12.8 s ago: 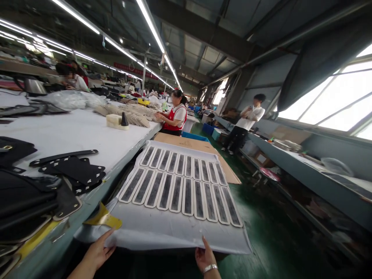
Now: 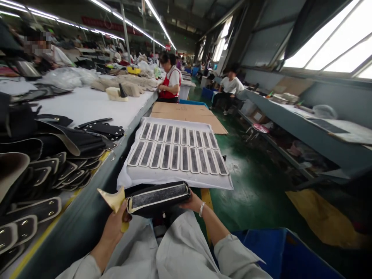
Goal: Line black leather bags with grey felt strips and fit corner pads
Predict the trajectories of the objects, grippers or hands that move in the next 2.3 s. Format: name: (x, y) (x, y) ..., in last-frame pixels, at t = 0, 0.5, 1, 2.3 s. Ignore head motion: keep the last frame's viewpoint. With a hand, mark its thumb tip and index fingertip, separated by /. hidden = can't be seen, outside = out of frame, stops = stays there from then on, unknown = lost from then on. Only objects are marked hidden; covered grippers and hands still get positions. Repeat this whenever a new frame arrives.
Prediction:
yellow plastic scraper: (116, 202) (114, 194) (118, 191) (172, 195)
black leather bag with cream-edged grey strip: (158, 199) (154, 198) (156, 200) (148, 197)
left hand: (129, 203)/(129, 200) (128, 196)/(128, 193) (128, 196)/(129, 193) (137, 215)/(136, 219)
right hand: (181, 207)/(181, 189) (183, 217)/(182, 193) (184, 212)/(180, 188) (172, 193)/(165, 199)

